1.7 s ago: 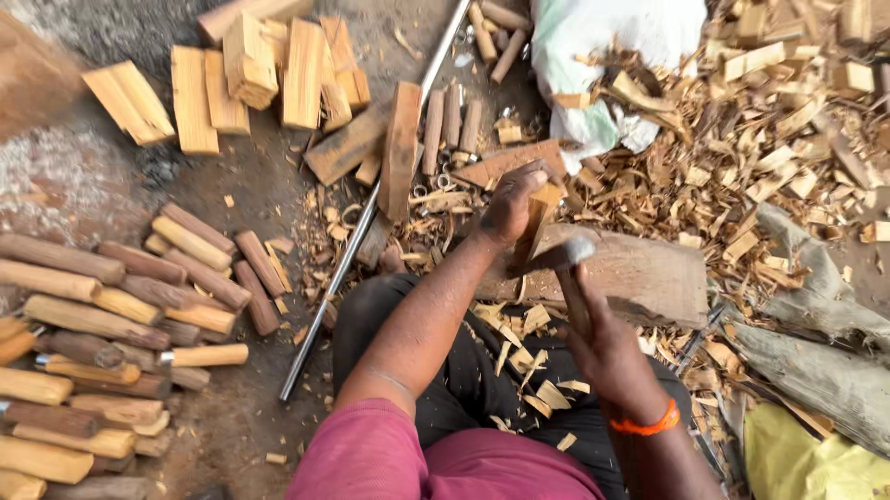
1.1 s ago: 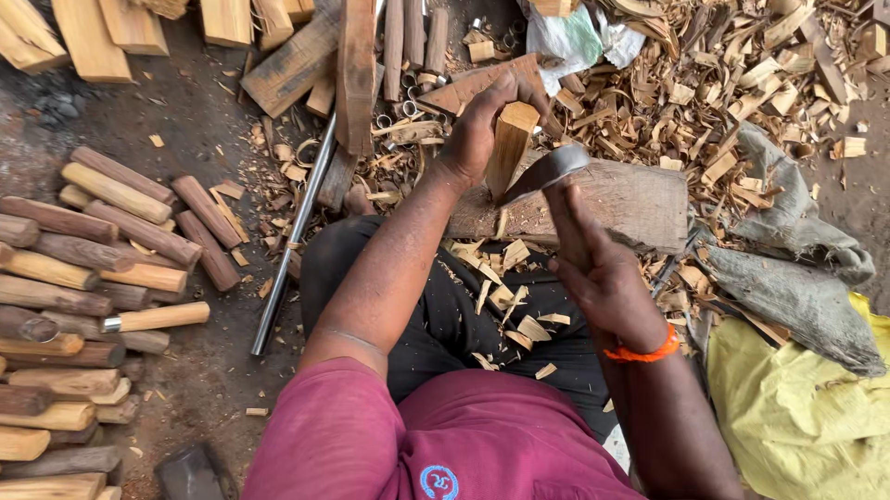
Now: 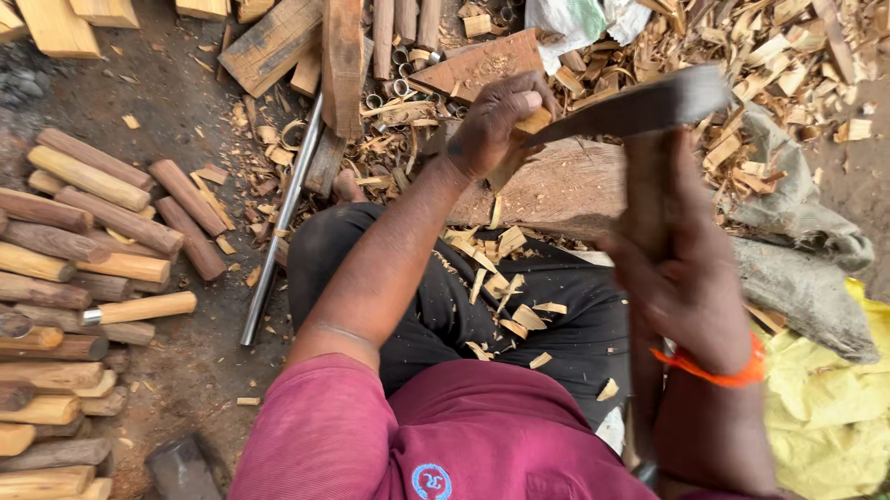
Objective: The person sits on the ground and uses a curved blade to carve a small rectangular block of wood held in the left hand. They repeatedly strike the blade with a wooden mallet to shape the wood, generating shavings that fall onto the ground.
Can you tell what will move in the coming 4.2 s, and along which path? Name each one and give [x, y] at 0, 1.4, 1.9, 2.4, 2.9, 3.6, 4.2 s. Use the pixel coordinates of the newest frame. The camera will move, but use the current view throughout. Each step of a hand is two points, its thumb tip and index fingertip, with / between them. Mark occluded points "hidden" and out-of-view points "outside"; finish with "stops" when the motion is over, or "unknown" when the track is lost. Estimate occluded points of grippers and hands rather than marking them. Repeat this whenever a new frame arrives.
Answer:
adze with curved steel blade and wooden handle: [645, 144] [748, 344] [809, 188] [728, 180] [637, 188] [620, 198] [643, 192]
small rectangular light wood block: [520, 142] [521, 141] [516, 138] [516, 135] [506, 134] [496, 147] [515, 153]
left hand: [529, 101]/[544, 112] [529, 89]/[545, 101] [527, 86]/[541, 100] [525, 86]/[540, 96] [509, 74]/[530, 86] [509, 83]/[521, 107] [525, 95]/[545, 120]
right hand: [665, 270]/[715, 193] [725, 292]/[847, 210] [699, 281]/[766, 241] [640, 276]/[729, 197] [603, 265]/[656, 190] [591, 256]/[637, 193] [612, 284]/[659, 207]

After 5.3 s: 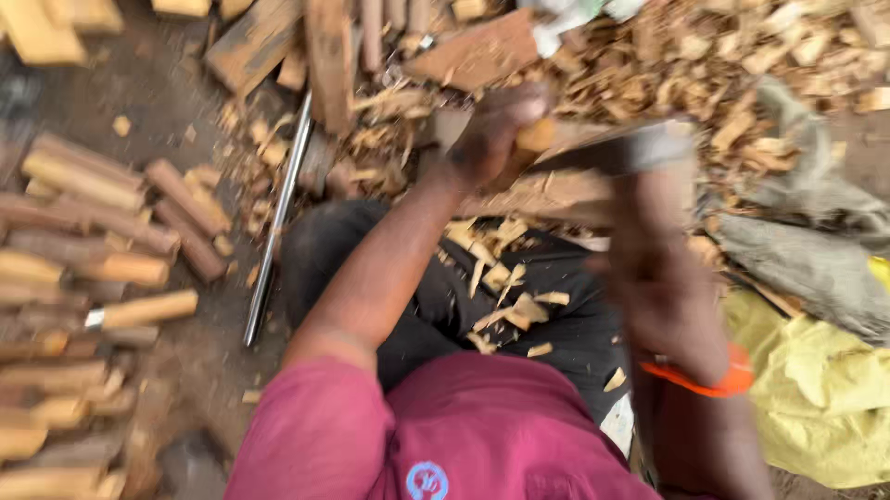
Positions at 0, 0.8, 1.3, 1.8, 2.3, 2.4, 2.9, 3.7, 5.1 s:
adze with curved steel blade and wooden handle: [637, 178] [765, 364] [779, 365] [786, 353] [869, 234] [871, 251] [793, 217] [597, 197] [605, 215]
small rectangular light wood block: [523, 150] [525, 152] [526, 151] [527, 152] [526, 153] [528, 154] [532, 150] [554, 41] [512, 157]
left hand: [531, 105]/[536, 123] [533, 109]/[545, 124] [536, 111]/[544, 131] [538, 113]/[546, 128] [538, 109]/[546, 127] [537, 110]/[545, 127] [542, 109]/[551, 124] [514, 112]/[528, 36] [516, 97]/[521, 117]
right hand: [638, 285]/[672, 231] [743, 313]/[845, 241] [750, 305]/[845, 238] [723, 283]/[782, 268] [726, 293]/[847, 215] [729, 295]/[845, 217] [676, 305]/[736, 247] [575, 252]/[621, 190] [581, 274]/[626, 208]

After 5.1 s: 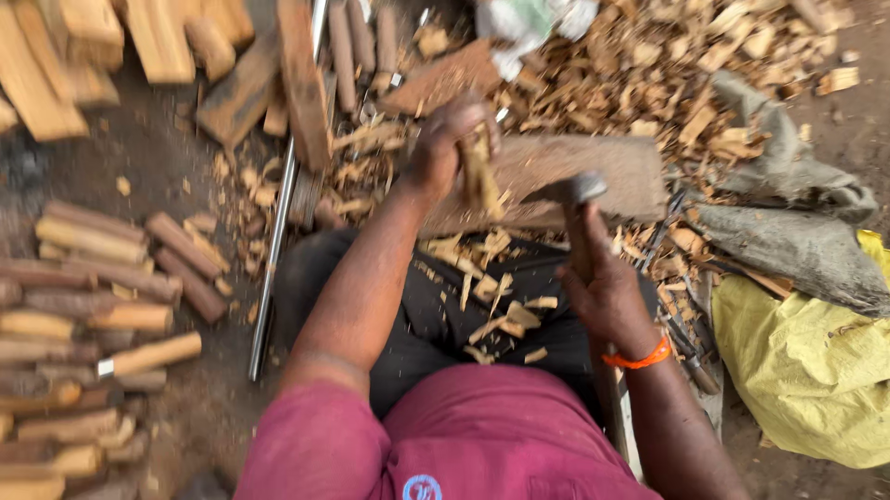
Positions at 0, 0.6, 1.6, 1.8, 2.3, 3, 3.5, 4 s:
adze with curved steel blade and wooden handle: [574, 212] [601, 166] [808, 262] [587, 167] [540, 194] [734, 164] [584, 180] [582, 177]
small rectangular light wood block: [478, 169] [482, 176] [489, 181] [488, 184] [482, 172] stops
left hand: [473, 115]/[483, 133] [496, 119]/[498, 142] [509, 127]/[498, 144] [510, 123]/[504, 142] [502, 110]/[506, 131] [507, 112]/[504, 135] [503, 102]/[519, 98] [507, 111]/[503, 128]
right hand: [561, 271]/[591, 203] [592, 259]/[625, 178] [702, 268]/[765, 194] [604, 258]/[640, 172] [562, 269]/[574, 196] [642, 267]/[680, 217] [567, 264]/[591, 176] [574, 264]/[605, 182]

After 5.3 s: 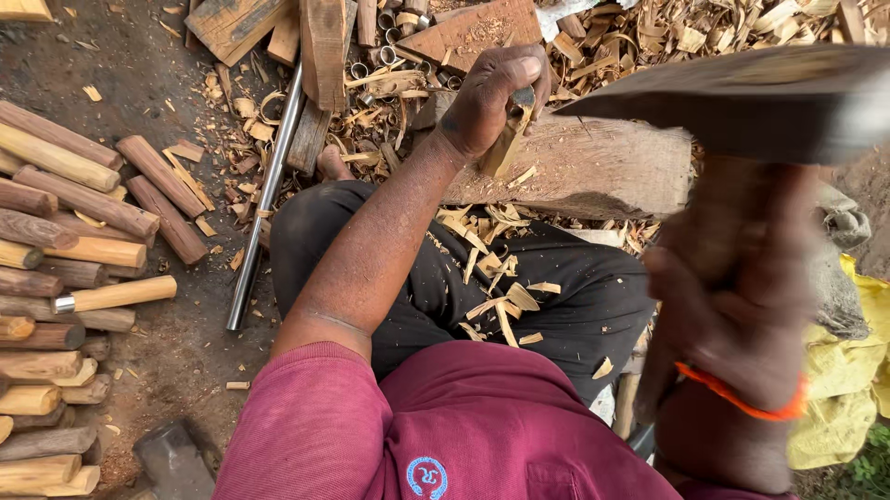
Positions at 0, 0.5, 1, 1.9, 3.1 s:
adze with curved steel blade and wooden handle: [737, 169] [729, 169] [783, 173] [822, 168] [656, 159]
left hand: [528, 68]/[529, 105] [534, 63]/[537, 95] [539, 63]/[538, 98] [541, 62]/[536, 97] [535, 56]/[546, 86]
right hand: [633, 251]/[763, 131] [627, 253]/[728, 150] [653, 236]/[779, 142] [691, 275]/[786, 183] [603, 243]/[649, 146]

